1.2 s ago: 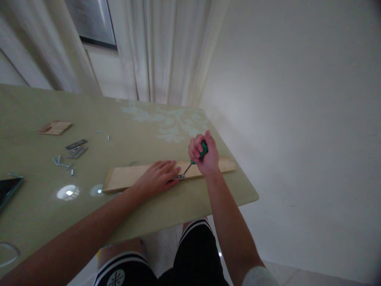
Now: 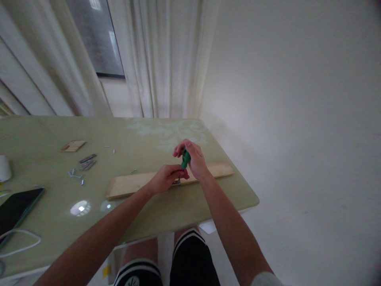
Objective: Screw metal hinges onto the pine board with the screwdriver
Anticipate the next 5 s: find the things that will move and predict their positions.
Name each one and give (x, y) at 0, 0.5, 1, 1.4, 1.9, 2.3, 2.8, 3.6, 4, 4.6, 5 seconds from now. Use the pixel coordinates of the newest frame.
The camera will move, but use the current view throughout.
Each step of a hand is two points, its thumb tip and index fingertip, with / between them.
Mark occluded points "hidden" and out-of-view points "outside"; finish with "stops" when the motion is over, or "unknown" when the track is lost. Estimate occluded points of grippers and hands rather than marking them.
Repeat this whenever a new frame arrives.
long pine board: (171, 179) (168, 182) (167, 181) (167, 182) (167, 183) (167, 182) (165, 183) stops
left hand: (185, 173)/(187, 178) (183, 173)/(184, 178) (186, 187)/(183, 171) (180, 187)/(182, 174) (178, 188)/(182, 178) (179, 188)/(183, 176) (179, 189)/(183, 174) (179, 188)/(184, 174) (179, 189)/(183, 176) (181, 184)/(180, 186) (181, 183)/(180, 186)
right hand: (186, 141)/(179, 152) (182, 157)/(177, 149) (180, 147)/(182, 154) (177, 146)/(178, 150) (172, 150)/(179, 160) (174, 158)/(191, 158) (181, 161)/(189, 159) (175, 161)/(184, 161) (174, 166)/(182, 165) (175, 157)/(182, 158) (174, 156)/(181, 158)

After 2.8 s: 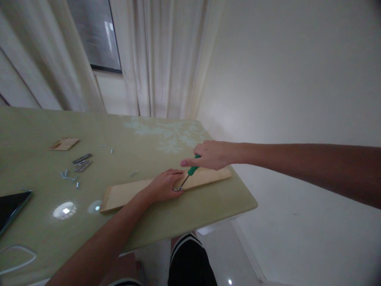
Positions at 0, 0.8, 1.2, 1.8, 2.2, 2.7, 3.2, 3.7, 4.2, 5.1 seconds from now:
left hand: (181, 191)/(186, 176) (182, 191)/(186, 176) (181, 191)/(186, 178) (185, 187)/(183, 189) (185, 186)/(183, 189) stops
right hand: (188, 164)/(196, 162) (183, 164)/(191, 164) (183, 169)/(190, 168) (183, 160)/(189, 161) (183, 159)/(188, 161) (183, 169)/(183, 167) (185, 172)/(183, 168) (184, 161)/(196, 163) (179, 156)/(191, 155) (184, 155)/(195, 155)

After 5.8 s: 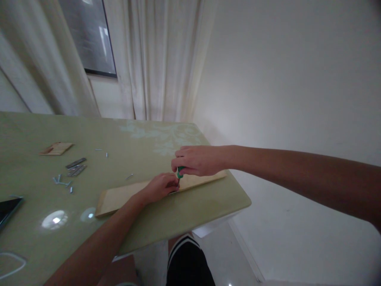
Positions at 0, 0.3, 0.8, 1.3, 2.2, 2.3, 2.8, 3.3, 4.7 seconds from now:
right hand: (179, 175)/(177, 172) (179, 172)/(176, 170) (180, 180)/(182, 175) (177, 174)/(175, 171) (179, 163)/(187, 161) (180, 160)/(187, 159) (175, 174)/(174, 174) (174, 174)/(173, 169) (174, 162)/(184, 158)

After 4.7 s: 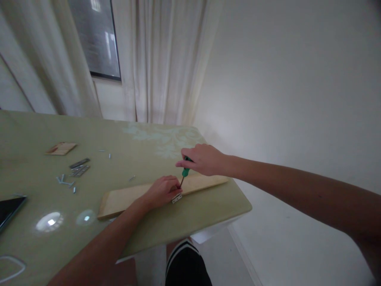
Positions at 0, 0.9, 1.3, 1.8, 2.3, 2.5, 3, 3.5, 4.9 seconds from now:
green-handled screwdriver: (186, 172) (195, 148) (189, 156) (190, 156) (190, 157) (189, 156) (188, 158) (179, 166) (187, 159)
small metal hinge: (177, 199) (177, 191) (178, 189) (180, 184) stops
left hand: (181, 190)/(177, 192) (177, 182)/(178, 184) (177, 183)/(175, 185) (143, 161)/(141, 161) (126, 168)/(124, 170) (133, 172)/(129, 171) (111, 168)/(111, 168) (170, 172)/(174, 163) (206, 200)/(202, 205)
right hand: (177, 165)/(187, 161) (203, 150)/(199, 154) (194, 158)/(189, 161) (195, 159)/(190, 160) (195, 159)/(190, 160) (194, 160)/(190, 159) (194, 161)/(189, 160) (188, 164)/(182, 167) (198, 160)/(189, 162)

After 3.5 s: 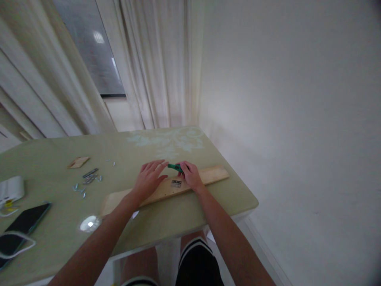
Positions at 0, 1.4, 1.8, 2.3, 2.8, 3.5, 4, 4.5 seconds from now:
green-handled screwdriver: (171, 166) (181, 159) (181, 157) (180, 158) (180, 159) (178, 161) (173, 164) (133, 163)
small metal hinge: (176, 184) (176, 184) (178, 185) hidden hidden (118, 172) stops
left hand: (164, 172)/(168, 164) (179, 197)/(179, 202) (175, 190)/(178, 186) (176, 190)/(178, 190) (116, 170)/(115, 174) (111, 170)/(112, 169) (170, 168)/(172, 167) (127, 161)/(131, 162)
right hand: (180, 163)/(176, 167) (190, 157)/(184, 161) (191, 157)/(185, 160) (191, 157)/(185, 161) (190, 157)/(184, 161) (188, 158)/(183, 162) (186, 159)/(181, 164) (182, 162)/(180, 165)

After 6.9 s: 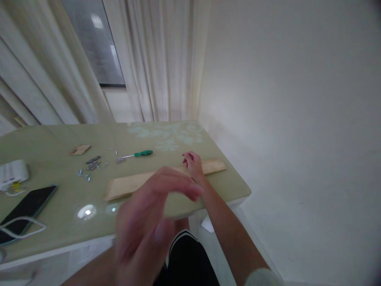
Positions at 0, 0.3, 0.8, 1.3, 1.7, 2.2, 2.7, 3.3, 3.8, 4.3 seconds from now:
long pine board: (167, 176) (166, 176) (129, 172) (122, 171) (122, 171) (122, 171) (122, 171) (122, 171) (132, 170) (156, 169)
right hand: (185, 152)/(183, 156) (193, 154)/(190, 155) (189, 156)/(186, 158) (190, 156)/(188, 155) (188, 156)/(188, 154) (173, 154)/(173, 155) (187, 143)/(190, 151) (192, 141)/(194, 151) (178, 149)/(180, 150) (180, 170)/(178, 157)

